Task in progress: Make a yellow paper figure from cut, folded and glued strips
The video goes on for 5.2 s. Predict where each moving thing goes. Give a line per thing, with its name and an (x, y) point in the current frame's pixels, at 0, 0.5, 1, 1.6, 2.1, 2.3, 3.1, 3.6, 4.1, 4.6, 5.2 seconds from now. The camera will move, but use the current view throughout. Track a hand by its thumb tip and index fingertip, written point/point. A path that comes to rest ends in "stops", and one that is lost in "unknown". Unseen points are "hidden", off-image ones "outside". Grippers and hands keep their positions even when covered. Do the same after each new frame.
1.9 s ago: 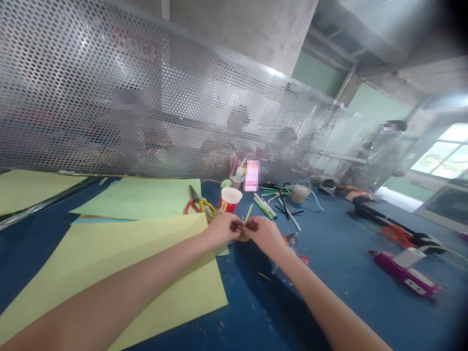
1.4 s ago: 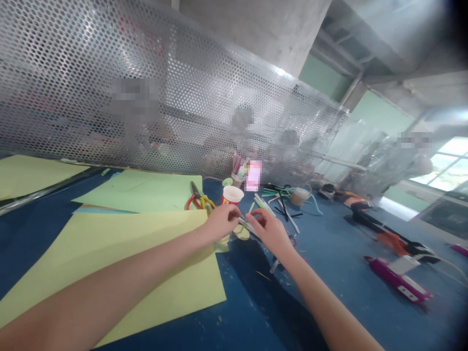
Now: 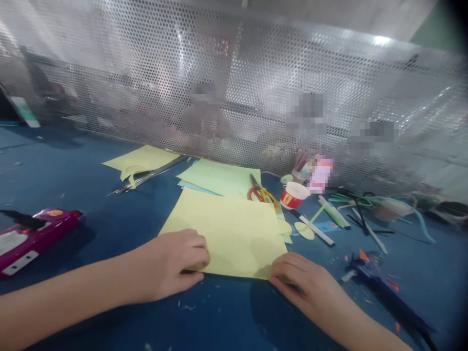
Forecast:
left hand: (202, 272)/(205, 277) (194, 256)/(192, 266) (192, 255)/(194, 259) (194, 257)/(192, 261) (194, 254)/(205, 243) (227, 274)/(251, 265) (261, 295)/(273, 280) (262, 293)/(274, 280) (262, 294)/(272, 281) (249, 290)/(262, 278) (220, 279)/(232, 266)
right hand: (275, 279)/(271, 283) (276, 272)/(279, 282) (274, 270)/(281, 281) (274, 271)/(281, 280) (274, 271)/(282, 279) (275, 271)/(284, 279) (280, 272)/(288, 275) (292, 275)/(294, 275) (299, 273)/(289, 270) (284, 288)/(265, 281) (281, 288)/(264, 281)

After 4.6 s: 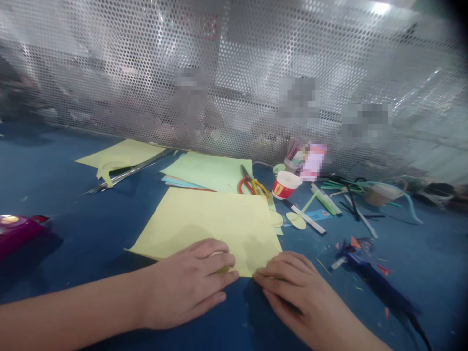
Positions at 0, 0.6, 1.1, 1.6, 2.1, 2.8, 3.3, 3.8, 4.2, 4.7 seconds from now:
large yellow paper sheet: (214, 227) (209, 230) (208, 229) (210, 230) (211, 229) (214, 230) (210, 232) (206, 230) stops
left hand: (228, 295)/(244, 279) (197, 284)/(212, 268) (192, 271)/(193, 273) (181, 266)/(181, 268) (183, 264)/(185, 264) (173, 268)/(188, 273) (147, 264)/(147, 269) (140, 267)/(144, 267) (132, 266)/(127, 268) (134, 267)/(116, 265)
right hand: (269, 288)/(247, 283) (266, 288)/(248, 281) (216, 270)/(213, 272) (218, 270)/(218, 273) (218, 269)/(217, 270) (218, 270)/(215, 275) (217, 270)/(212, 276) (179, 265)/(182, 271) stops

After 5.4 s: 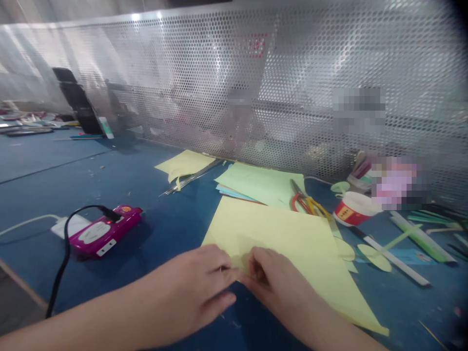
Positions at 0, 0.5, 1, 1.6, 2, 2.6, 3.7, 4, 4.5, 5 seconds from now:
large yellow paper sheet: (275, 247) (275, 248) (274, 248) (277, 246) (280, 247) (279, 245) (287, 248) (283, 248) stops
right hand: (247, 277)/(256, 280) (248, 276)/(257, 279) (247, 280)/(239, 280) (294, 304)/(261, 288) (321, 301)/(316, 298) (326, 304)/(330, 299) (351, 325)/(322, 304) (340, 320)/(320, 304) (283, 294)/(287, 298) (274, 289)/(278, 290)

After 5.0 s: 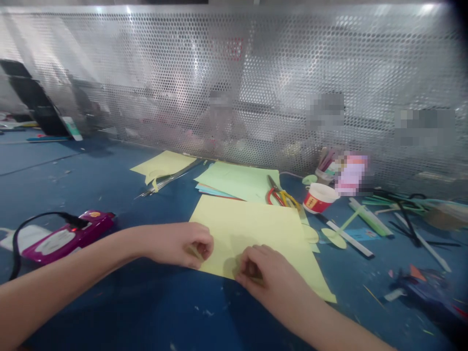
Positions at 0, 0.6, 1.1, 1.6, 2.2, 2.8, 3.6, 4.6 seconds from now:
large yellow paper sheet: (249, 238) (252, 239) (256, 195) (271, 214) (265, 222) (258, 208) (256, 194) (236, 169)
red and yellow scissors: (279, 194) (279, 194) (279, 194) (279, 194) (279, 194) (279, 194) (279, 194) (289, 189)
left hand: (198, 266)/(204, 264) (171, 241)/(187, 243) unknown
right hand: (243, 276)/(246, 275) (251, 279)/(248, 281) (336, 216)/(339, 223) (320, 194)/(317, 203) (309, 198)/(311, 203) (303, 203)/(302, 206) (302, 203)/(300, 211) (286, 183)/(287, 180)

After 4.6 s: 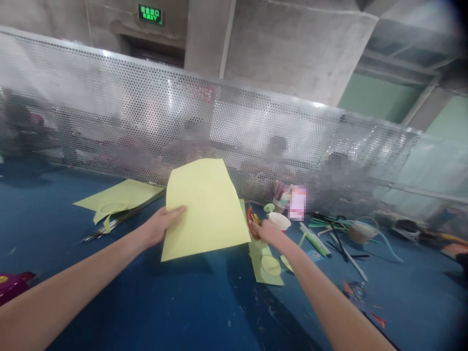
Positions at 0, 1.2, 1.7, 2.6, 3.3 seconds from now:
large yellow paper sheet: (204, 208) (197, 192) stops
red and yellow scissors: (253, 222) (254, 241) (256, 242) stops
left hand: (187, 209)/(191, 208) (182, 198)/(185, 194) stops
right hand: (249, 218)/(250, 214) (250, 240)/(254, 265) (251, 240)/(254, 264) (254, 235)/(262, 266) (253, 236)/(262, 262)

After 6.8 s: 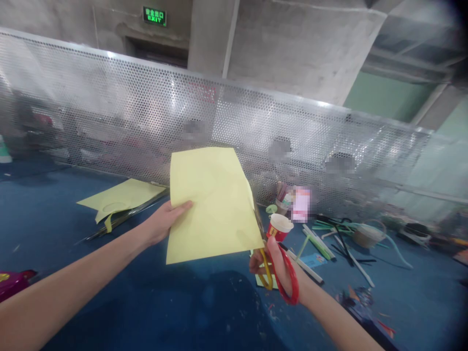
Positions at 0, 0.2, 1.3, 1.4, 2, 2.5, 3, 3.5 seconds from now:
large yellow paper sheet: (212, 203) (215, 205) (215, 204) (215, 204) (214, 203) (220, 211) stops
red and yellow scissors: (268, 247) (270, 247) (272, 248) (272, 248) (271, 248) (274, 243) stops
left hand: (193, 204)/(199, 202) (196, 205)/(200, 203) (196, 205)/(201, 201) (196, 205)/(201, 201) (196, 206)/(202, 201) (201, 209)/(205, 205) stops
right hand: (263, 238)/(262, 265) (265, 236)/(263, 263) (266, 235)/(266, 267) (267, 235)/(267, 268) (266, 236)/(263, 264) (271, 230)/(249, 241) (272, 233)/(251, 236) (276, 232)/(264, 261)

